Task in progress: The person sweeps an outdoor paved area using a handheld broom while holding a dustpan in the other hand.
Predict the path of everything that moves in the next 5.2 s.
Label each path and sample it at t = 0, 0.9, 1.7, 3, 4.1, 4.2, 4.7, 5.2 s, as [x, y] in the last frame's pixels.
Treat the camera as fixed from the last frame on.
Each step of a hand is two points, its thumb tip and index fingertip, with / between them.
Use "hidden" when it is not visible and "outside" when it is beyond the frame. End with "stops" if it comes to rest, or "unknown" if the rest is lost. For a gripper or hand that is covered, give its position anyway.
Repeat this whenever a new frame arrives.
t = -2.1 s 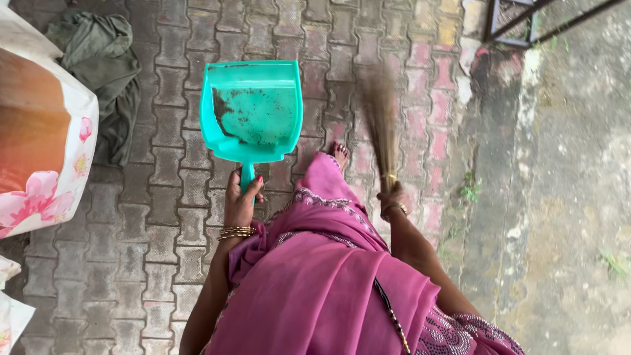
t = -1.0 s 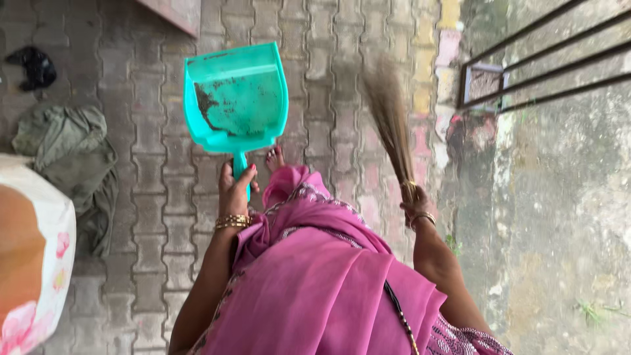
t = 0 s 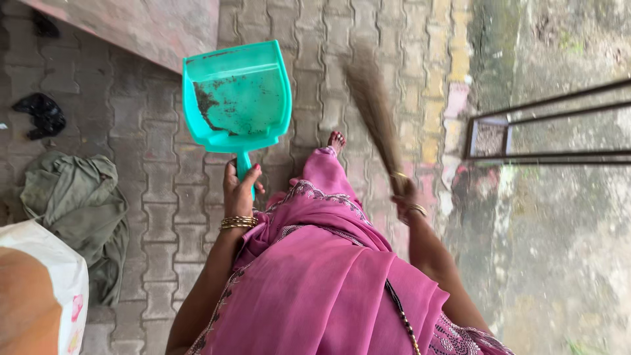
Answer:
turquoise plastic dustpan: [238, 102] outside outside outside outside outside outside outside
handheld straw broom: [382, 133] [357, 61] outside outside outside outside outside outside
left hand: [257, 168]/[250, 164] [324, 24]/[316, 25] outside outside outside outside outside outside
right hand: [391, 198]/[403, 185] [385, 109]/[391, 92] [376, 16]/[383, 16] outside outside outside outside outside

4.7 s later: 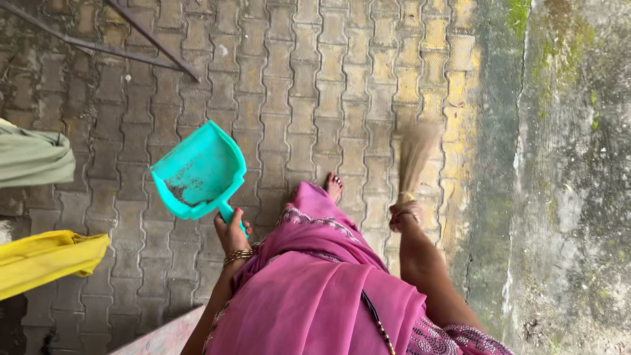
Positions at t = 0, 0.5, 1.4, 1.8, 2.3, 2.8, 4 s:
turquoise plastic dustpan: [200, 174] [255, 94] outside outside outside outside outside
handheld straw broom: [412, 170] [349, 121] [327, 32] outside outside outside outside
left hand: [239, 209]/[230, 209] [288, 137]/[279, 139] outside/[260, 2] outside outside outside outside
right hand: [391, 209]/[402, 212] [393, 184]/[397, 158] [353, 78]/[361, 72] [393, 41]/[410, 23] outside outside outside

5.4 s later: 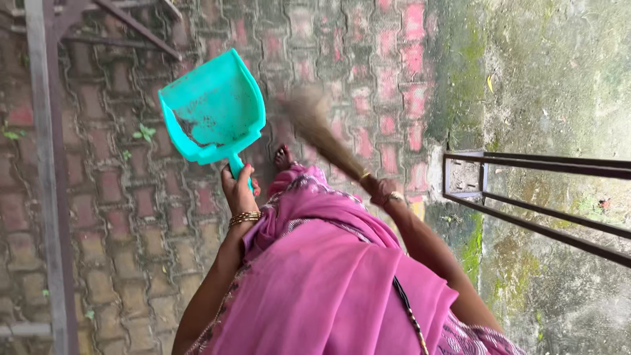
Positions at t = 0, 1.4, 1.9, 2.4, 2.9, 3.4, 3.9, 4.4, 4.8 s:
turquoise plastic dustpan: [214, 110] outside outside outside [482, 34] [443, 161] [438, 223] [479, 251] [468, 262]
handheld straw broom: [332, 148] [361, 52] [424, 106] [370, 72] [320, 178] [337, 162] [270, 231] [378, 225] [350, 256]
left hand: [247, 165]/[240, 162] [299, 6]/[292, 4] outside outside [436, 14]/[434, 12] [415, 129]/[413, 126] [427, 182]/[427, 179] [469, 214]/[467, 210] [459, 226]/[459, 221]
right hand: [370, 199]/[372, 183] [412, 128]/[416, 104] [388, 151]/[393, 161] [310, 132]/[328, 145] [290, 126]/[280, 150] [281, 142]/[280, 163] [280, 173]/[259, 183] [355, 186]/[336, 198] [340, 193]/[320, 207]

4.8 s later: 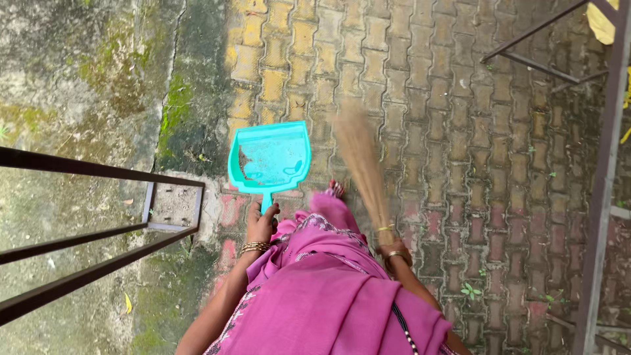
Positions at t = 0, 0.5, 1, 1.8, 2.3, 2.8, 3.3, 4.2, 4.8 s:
turquoise plastic dustpan: [269, 160] [267, 117] [329, 76] outside outside outside outside outside outside
handheld straw broom: [369, 179] [402, 154] [382, 128] [385, 58] [402, 7] outside outside outside outside
left hand: [276, 205]/[271, 206] [283, 161]/[277, 165] [336, 118]/[329, 120] [329, 28]/[325, 32] outside outside outside outside outside
right hand: [375, 250]/[391, 236] [405, 210]/[412, 205] [413, 161]/[416, 150] [403, 90]/[415, 89] [410, 59]/[423, 60] [435, 18]/[442, 25] outside outside outside

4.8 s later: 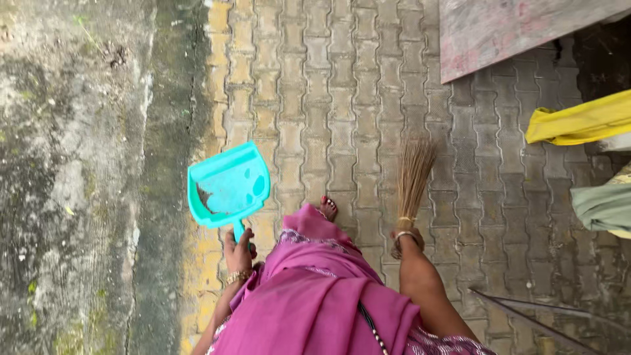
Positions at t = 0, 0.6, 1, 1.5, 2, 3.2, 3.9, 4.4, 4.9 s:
turquoise plastic dustpan: [229, 187] [277, 124] [272, 70] [247, 26] outside outside outside outside outside
handheld straw broom: [412, 187] [347, 158] [410, 105] [314, 73] [377, 19] outside outside outside outside
left hand: [248, 229]/[244, 230] [292, 168]/[287, 170] [282, 110]/[278, 112] [254, 65]/[250, 69] [257, 29]/[253, 33] outside outside outside outside
right hand: [390, 236]/[404, 229] [383, 200]/[389, 188] [395, 154]/[407, 159] [336, 115]/[349, 116] [365, 72]/[382, 74] outside outside outside outside

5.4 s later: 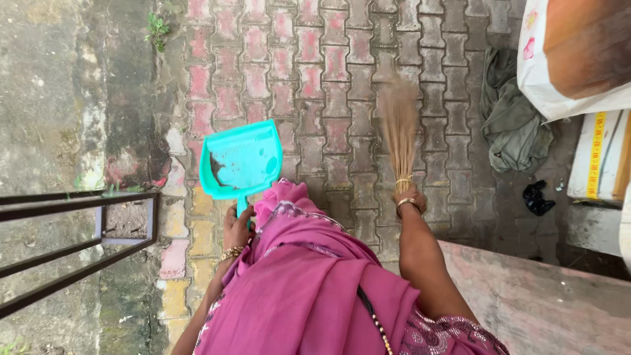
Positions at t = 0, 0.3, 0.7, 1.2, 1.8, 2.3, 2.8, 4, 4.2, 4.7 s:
turquoise plastic dustpan: [241, 163] [221, 122] [209, 87] [200, 40] outside outside outside outside outside outside
handheld straw broom: [401, 143] [353, 125] [286, 92] [388, 46] [296, 21] outside outside outside outside outside
left hand: [250, 209]/[247, 210] [230, 168]/[226, 169] [216, 132]/[214, 135] [215, 85]/[213, 93] [255, 13]/[252, 19] outside outside outside outside outside
right hand: [394, 193]/[411, 186] [355, 170]/[364, 165] [323, 139]/[327, 127] [384, 86]/[396, 80] [342, 57]/[341, 40] outside outside outside outside outside

